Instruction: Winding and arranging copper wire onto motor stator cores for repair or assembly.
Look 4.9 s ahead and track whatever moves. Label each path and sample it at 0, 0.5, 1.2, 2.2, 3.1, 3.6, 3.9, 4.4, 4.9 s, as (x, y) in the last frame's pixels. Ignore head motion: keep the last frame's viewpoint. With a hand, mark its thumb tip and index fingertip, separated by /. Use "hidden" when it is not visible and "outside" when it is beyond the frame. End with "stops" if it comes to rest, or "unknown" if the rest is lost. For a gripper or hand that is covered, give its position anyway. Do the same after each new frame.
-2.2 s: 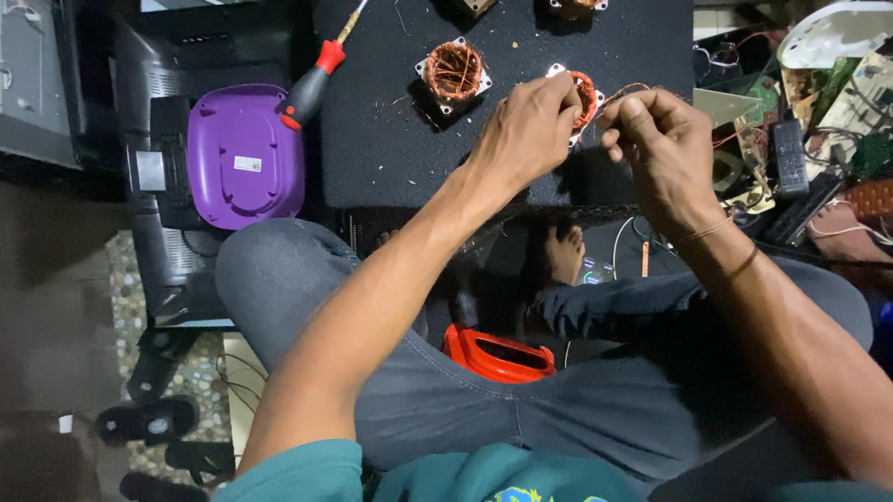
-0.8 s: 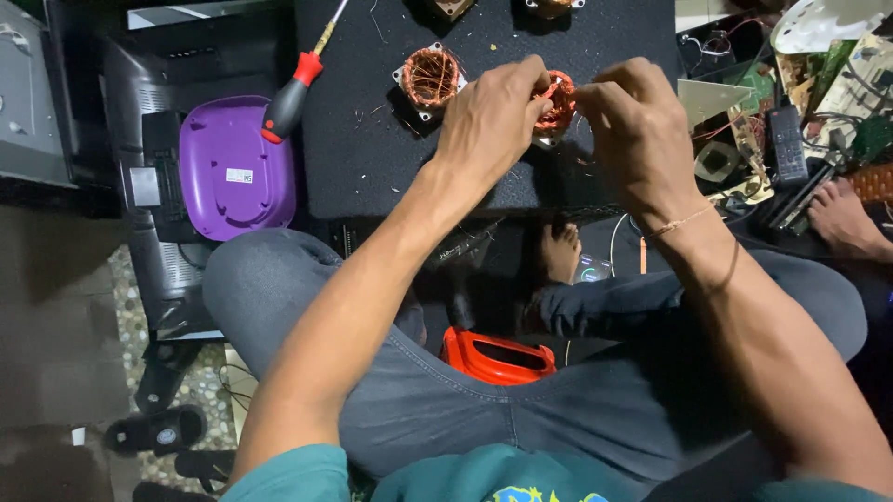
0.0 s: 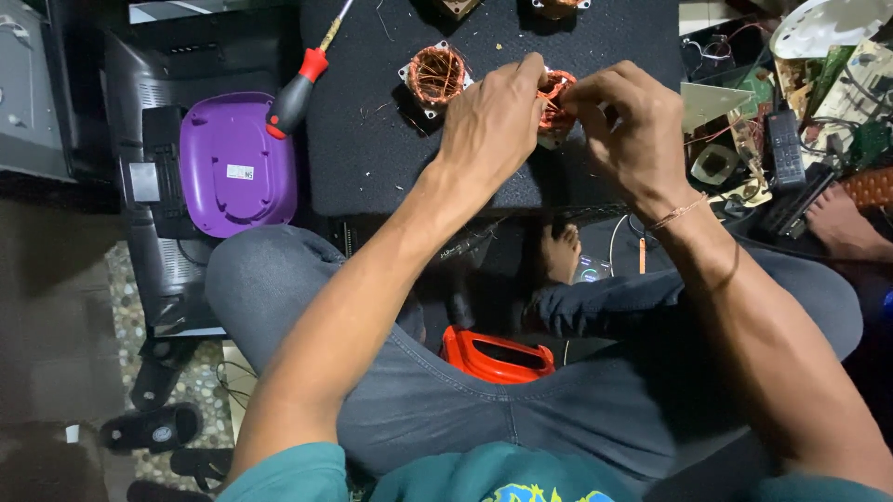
left hand: (544, 100)/(534, 87) (540, 100)/(532, 99) (544, 102)/(543, 101) (544, 114)/(542, 117) (546, 112)/(546, 112) (544, 109)/(540, 109) (557, 121)/(550, 116) (546, 105)/(530, 119) (553, 125)/(518, 133)
right hand: (584, 93)/(569, 100) (571, 105)/(576, 103) (562, 117)/(559, 102) (561, 111)/(573, 94) (552, 118)/(570, 94) (565, 112)/(582, 89) (562, 111)/(589, 93) (558, 108)/(581, 90) (574, 103)/(582, 87)

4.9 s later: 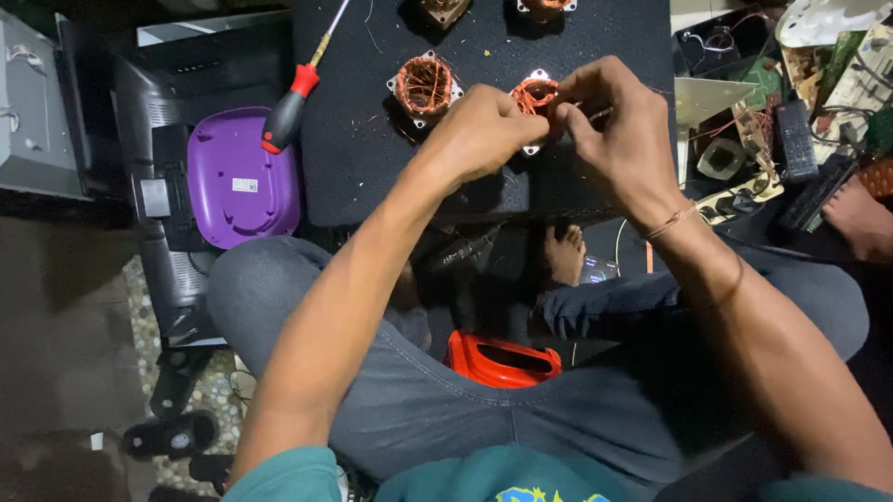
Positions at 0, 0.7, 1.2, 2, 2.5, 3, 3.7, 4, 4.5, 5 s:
loose length of copper wire: hidden (625, 88) (603, 113) (572, 150) (582, 134) (602, 116) (631, 91) hidden hidden hidden
left hand: (537, 131)/(501, 141) (544, 112)/(524, 132) (533, 116)/(529, 100) (527, 101)/(521, 109) (526, 106)/(526, 77) (535, 120)/(533, 121) (523, 132)/(533, 119) (530, 137)/(544, 131) (524, 144)/(538, 116) (518, 147)/(537, 115)
right hand: (559, 108)/(565, 92) (547, 116)/(546, 113) (571, 101)/(567, 102) (559, 127)/(563, 131) (580, 83)/(580, 83) (552, 116)/(561, 116) (547, 119)/(559, 109) (554, 117)/(552, 113) (547, 113)/(557, 110) (545, 115)/(553, 110)

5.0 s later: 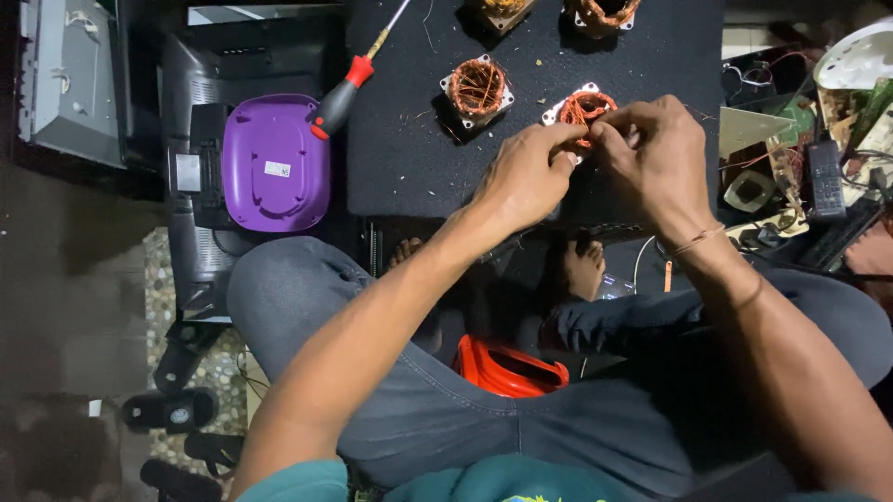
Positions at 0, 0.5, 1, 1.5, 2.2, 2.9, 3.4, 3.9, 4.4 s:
loose length of copper wire: hidden (666, 108) (668, 111) (671, 110) (674, 111) (683, 106) (680, 108) (677, 111) (674, 113)
left hand: (566, 156)/(587, 127) (560, 141)/(578, 130) (580, 136)/(583, 135) (602, 144)/(586, 142) (578, 137)/(585, 137) (597, 133)/(589, 128) (586, 137)/(585, 122) (584, 141)/(580, 132) (580, 146)/(588, 140)
right hand: (594, 129)/(602, 125) (584, 140)/(585, 130) (585, 142)/(584, 131) (589, 138)/(587, 128) (594, 140)/(590, 129) (602, 128)/(597, 121) (617, 112)/(629, 123) (602, 121)/(619, 123) (597, 144)/(591, 126)

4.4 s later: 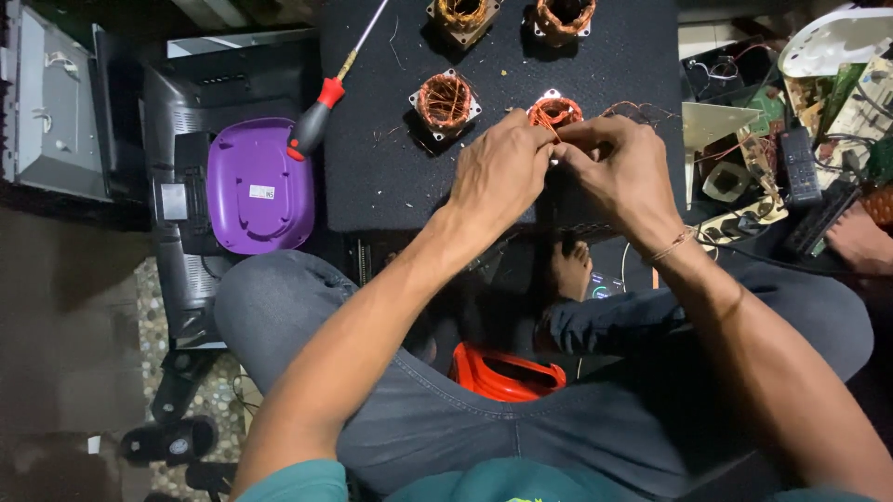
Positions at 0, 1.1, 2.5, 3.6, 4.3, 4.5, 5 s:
loose length of copper wire: (631, 112) hidden hidden hidden (614, 136) stops
left hand: (545, 149)/(554, 143) (538, 137)/(549, 124) (531, 132)/(545, 123) (535, 127)/(527, 130) (549, 119)/(543, 113) (538, 120)/(532, 106) (552, 102)/(529, 85)
right hand: (561, 146)/(554, 130) (569, 135)/(568, 110) (549, 138)/(562, 100) (571, 132)/(573, 104) (676, 84)/(662, 81) (676, 80)/(666, 80) (621, 139)/(660, 118)

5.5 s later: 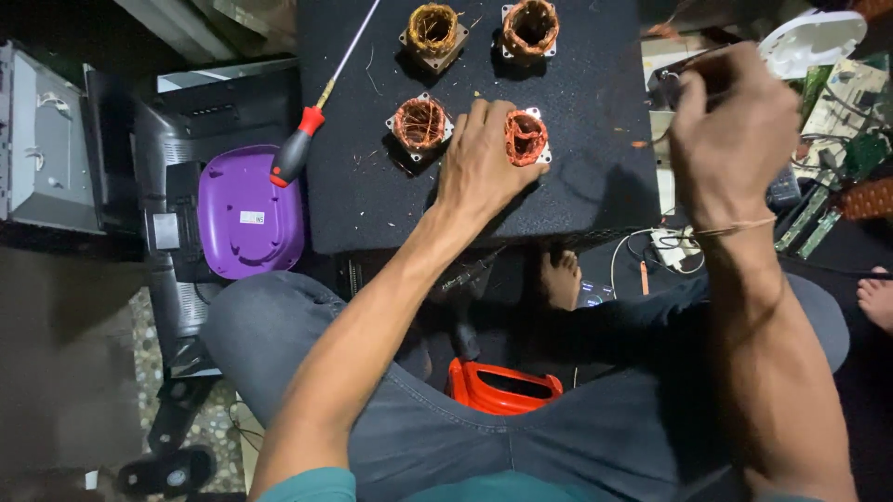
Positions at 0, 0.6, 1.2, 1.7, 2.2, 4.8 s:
square stator with red-orange copper windings: (523, 138) (498, 123) stops
loose length of copper wire: (659, 84) (626, 33) outside outside outside (26, 121)
left hand: (547, 169)/(512, 112) (555, 84)/(534, 27) (498, 7)/(515, 3) outside (456, 1)/outside outside
right hand: (692, 64)/(701, 67) (639, 57)/(648, 35) (553, 19)/(557, 12) outside outside unknown

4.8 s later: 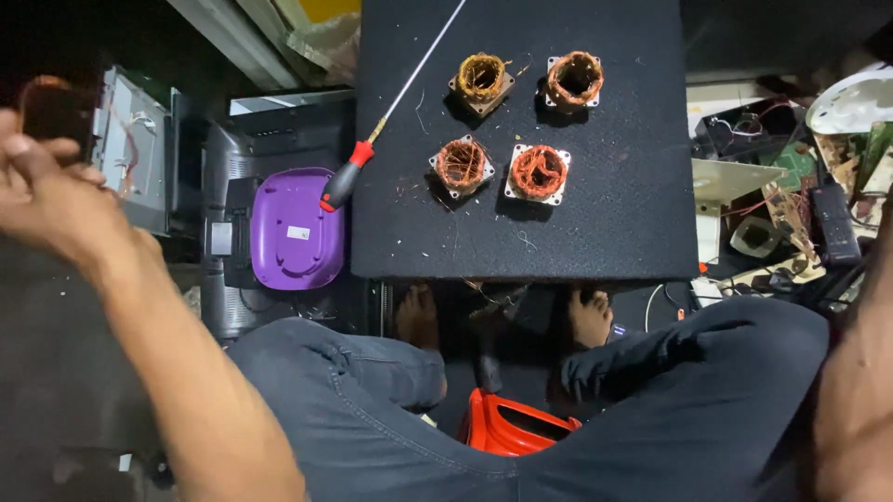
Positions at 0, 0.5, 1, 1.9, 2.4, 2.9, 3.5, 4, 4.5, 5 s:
loose length of copper wire: (123, 146) (188, 225) (464, 266) (556, 181) (562, 137) (494, 175) (484, 158) (524, 102) (573, 69) hidden
left hand: (16, 147)/(16, 114) (136, 202)/(147, 187) (256, 225)/(221, 222) (511, 203)/(525, 225) (409, 148)/(423, 170) (369, 129)/(388, 149) (392, 114)/(411, 141) (431, 114)/(450, 145) (395, 104)/(420, 122) (420, 109)/(390, 69)

